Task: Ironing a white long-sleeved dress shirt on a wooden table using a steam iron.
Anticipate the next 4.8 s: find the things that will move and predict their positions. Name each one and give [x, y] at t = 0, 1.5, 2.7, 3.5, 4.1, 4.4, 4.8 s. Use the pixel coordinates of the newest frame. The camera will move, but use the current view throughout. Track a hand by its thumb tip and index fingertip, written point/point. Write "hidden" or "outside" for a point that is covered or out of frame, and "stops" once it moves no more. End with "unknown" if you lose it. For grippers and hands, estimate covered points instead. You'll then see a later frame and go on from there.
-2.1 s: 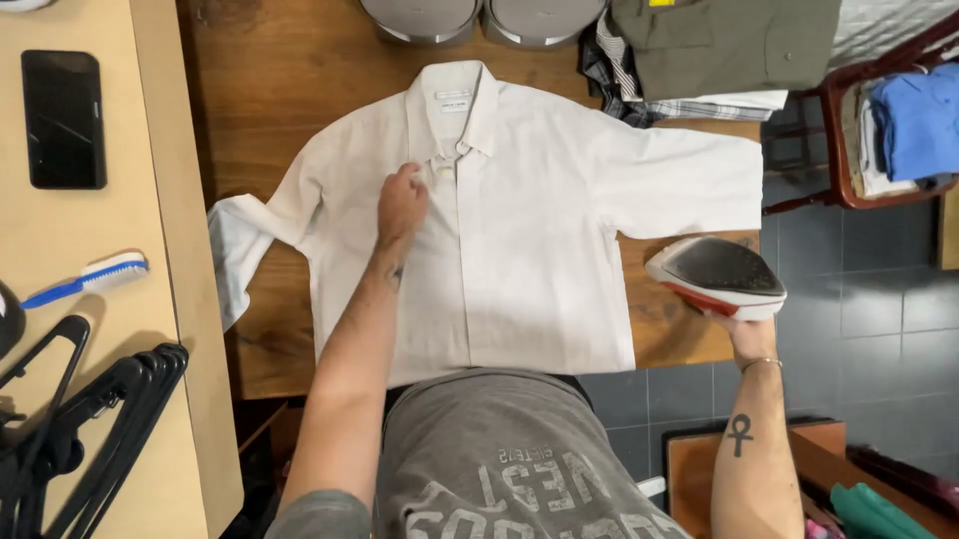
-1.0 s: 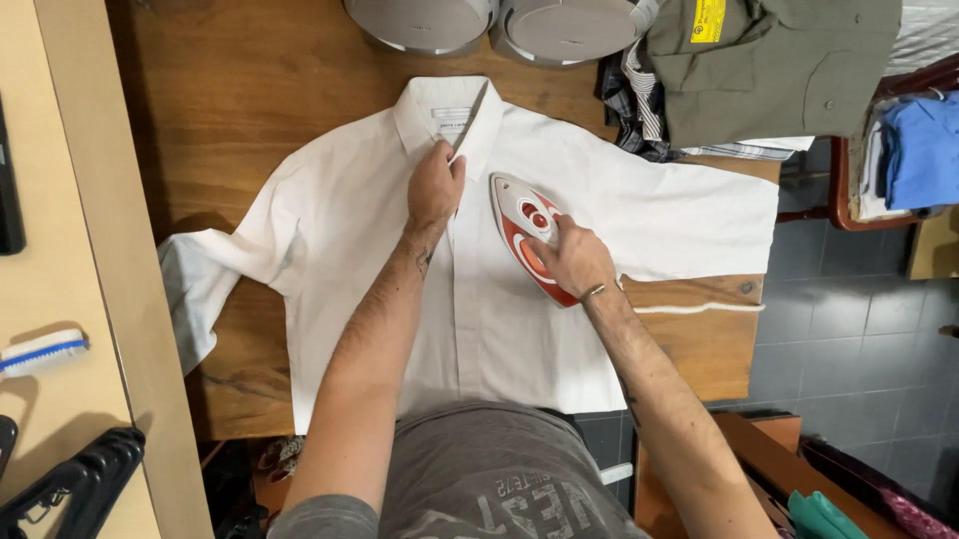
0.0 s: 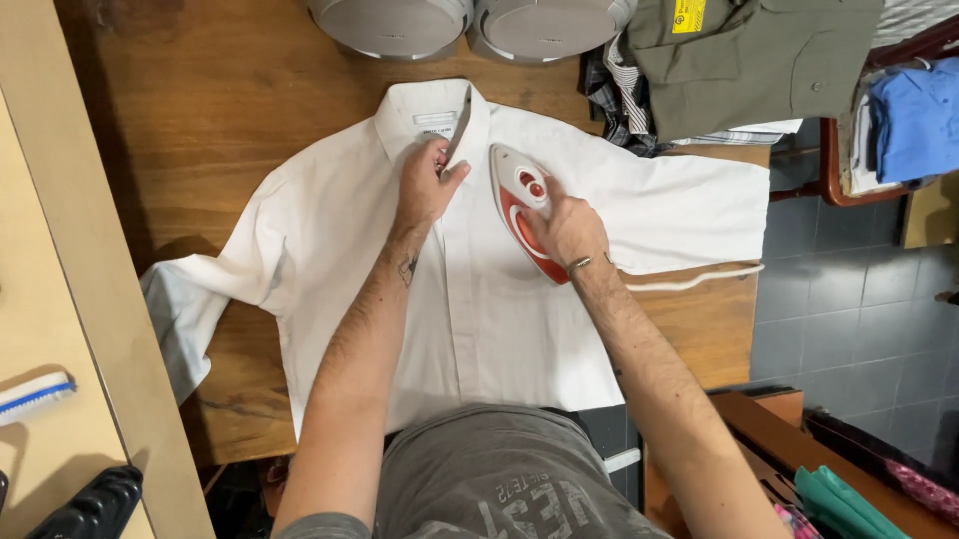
red and white steam iron: [529, 210] [547, 235] [589, 345] [580, 337] [565, 367] [568, 359] [564, 376]
left hand: [465, 166]/[446, 146] [455, 249]/[462, 198] [483, 207]/[494, 186] [485, 224]/[492, 202] [507, 226]/[491, 186] [504, 227]/[489, 189] [505, 227]/[489, 202]
right hand: [525, 212]/[546, 183] [543, 241]/[559, 201] [591, 349]/[614, 324] [578, 345]/[592, 312] [545, 397]/[553, 355] [541, 382]/[555, 344] [535, 405]/[547, 363]

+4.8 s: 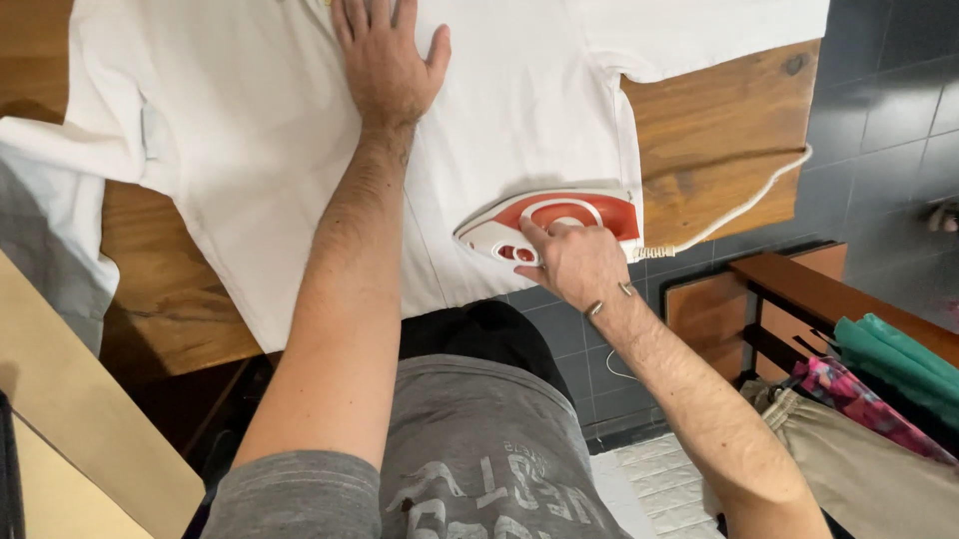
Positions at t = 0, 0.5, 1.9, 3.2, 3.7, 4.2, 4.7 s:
red and white steam iron: [551, 231] [570, 285] [550, 153] [532, 228] [542, 270] [560, 244] [577, 161]
right hand: [519, 271]/[529, 217] [539, 326]/[547, 278] [517, 186]/[527, 136] [500, 236]/[525, 198] [533, 302]/[521, 258] [553, 249]/[569, 197] [581, 150]/[611, 123]

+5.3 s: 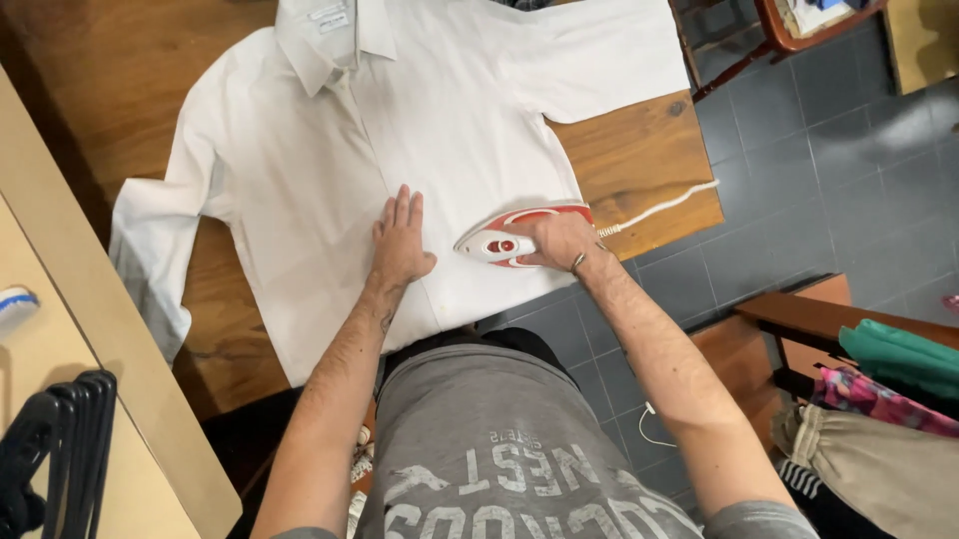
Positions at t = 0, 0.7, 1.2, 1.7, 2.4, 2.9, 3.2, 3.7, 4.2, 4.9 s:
red and white steam iron: [523, 238] [526, 282] [596, 306] [724, 326] [500, 113] [336, 228] [323, 202] [326, 190] [325, 178] [315, 130]
white long-sleeved dress shirt: [387, 189] [387, 189] [387, 189] [387, 189] [387, 189] [398, 187] [402, 189] [400, 182] [398, 176] [409, 177]
left hand: [432, 260]/[419, 198] [434, 256]/[417, 216] [437, 298]/[423, 267] [404, 314]/[397, 295] [303, 218]/[304, 211] [295, 67]/[302, 62] [352, 69]/[360, 59] [380, 54]/[376, 50] [362, 60]/[365, 35] [290, 83]/[291, 86]
right hand: [516, 261]/[504, 230] [525, 302]/[525, 263] [604, 327]/[616, 313] [730, 337]/[743, 320] [502, 118]/[535, 102] [330, 225]/[355, 199] [316, 202]/[345, 179] [316, 192]/[347, 170] [318, 180]/[350, 160] [303, 125]/[337, 106]

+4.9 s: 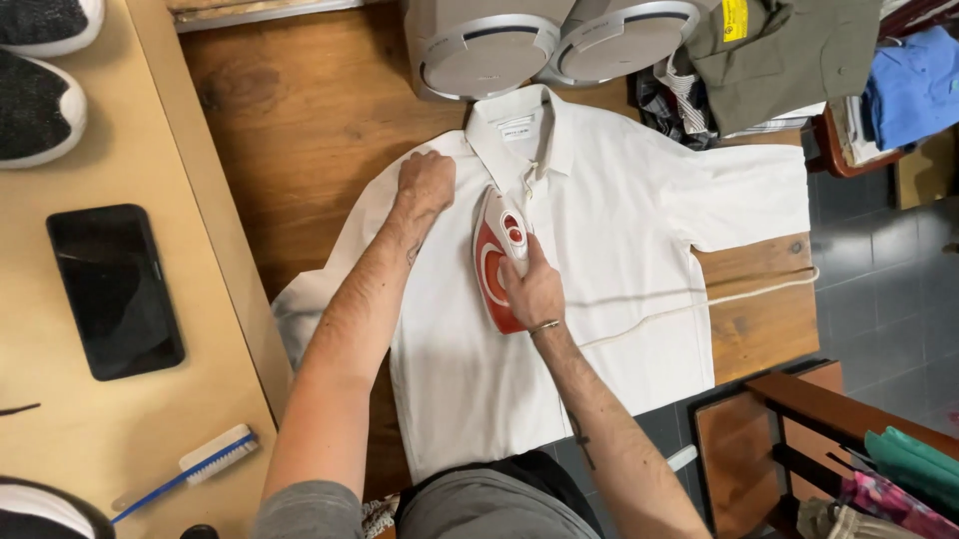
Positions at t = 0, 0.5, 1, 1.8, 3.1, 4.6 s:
red and white steam iron: [503, 258] [486, 227] [466, 233] [467, 218] [489, 264] [503, 306]
left hand: [443, 181]/[442, 183] [423, 176]/[391, 164] [393, 161]/[368, 155] [374, 174]/[365, 184] [378, 180]/[363, 191] [368, 177]/[354, 194]
right hand: [500, 256]/[523, 234] [488, 224]/[508, 199] [463, 235]/[476, 202] [461, 213]/[483, 186] [486, 266]/[513, 234] [507, 310]/[527, 280]

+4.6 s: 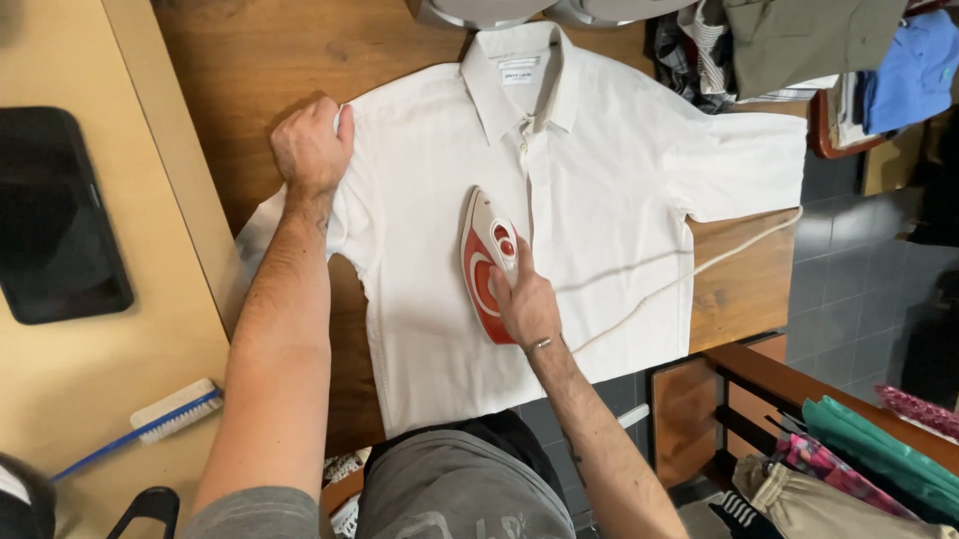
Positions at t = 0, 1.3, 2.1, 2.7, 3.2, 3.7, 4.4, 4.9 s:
red and white steam iron: [491, 265] [465, 298] [439, 322] [454, 367] [459, 391] [471, 425] [463, 382] [471, 421]
white long-sleeved dress shirt: [533, 247] [529, 279] [528, 263] [527, 260] [526, 255] [528, 266] [527, 267] [532, 277]
left hand: [347, 107]/[330, 126] [378, 281]/[350, 286] [373, 250]/[361, 247] [371, 241]/[356, 242] [369, 242]/[353, 240] [373, 257]/[346, 256] [363, 271]/[340, 276] [358, 264]/[334, 269]
right hand: [496, 269]/[519, 238] [468, 311]/[460, 268] [441, 337]/[429, 288] [450, 393]/[430, 346] [448, 418]/[437, 371] [473, 443]/[459, 392] [461, 409]/[439, 369] [465, 452]/[450, 408]

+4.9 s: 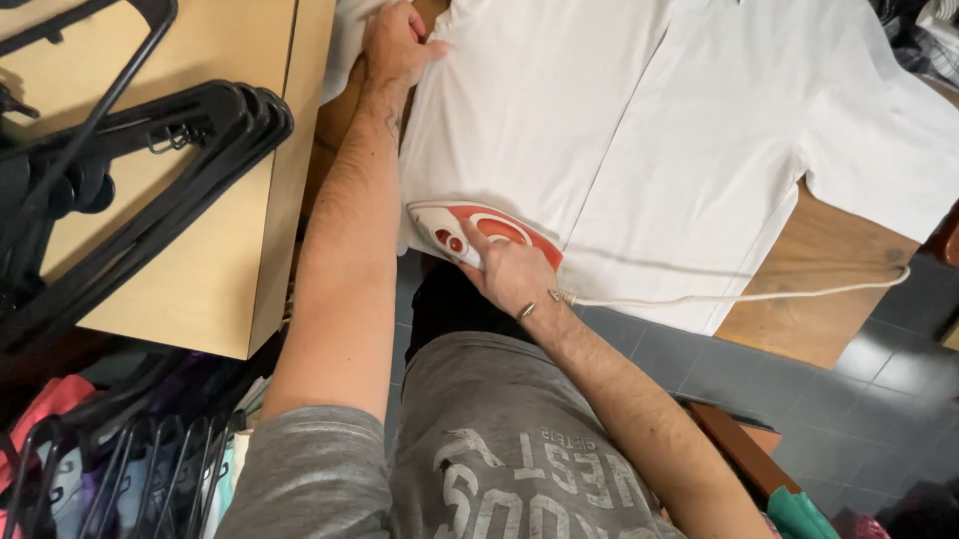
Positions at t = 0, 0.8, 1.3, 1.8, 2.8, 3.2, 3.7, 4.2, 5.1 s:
red and white steam iron: [479, 241] [560, 229] [558, 194] [603, 88] [573, 34] outside outside outside [546, 13]
white long-sleeved dress shirt: [614, 142] [647, 151] [640, 141] [640, 130] [638, 114] [634, 104] [625, 106] [622, 93] [610, 105]
left hand: [444, 47]/[420, 35] [426, 180]/[422, 174] [446, 158]/[439, 179] [444, 157]/[440, 184] [455, 158]/[453, 186] [458, 158]/[457, 187] [459, 155]/[459, 185] [458, 153]/[464, 182] [448, 181]/[457, 192]
right hand: [458, 267]/[464, 219] [551, 229]/[575, 203] [547, 183]/[574, 174] [612, 53]/[624, 72] outside/[602, 14] outside outside outside outside

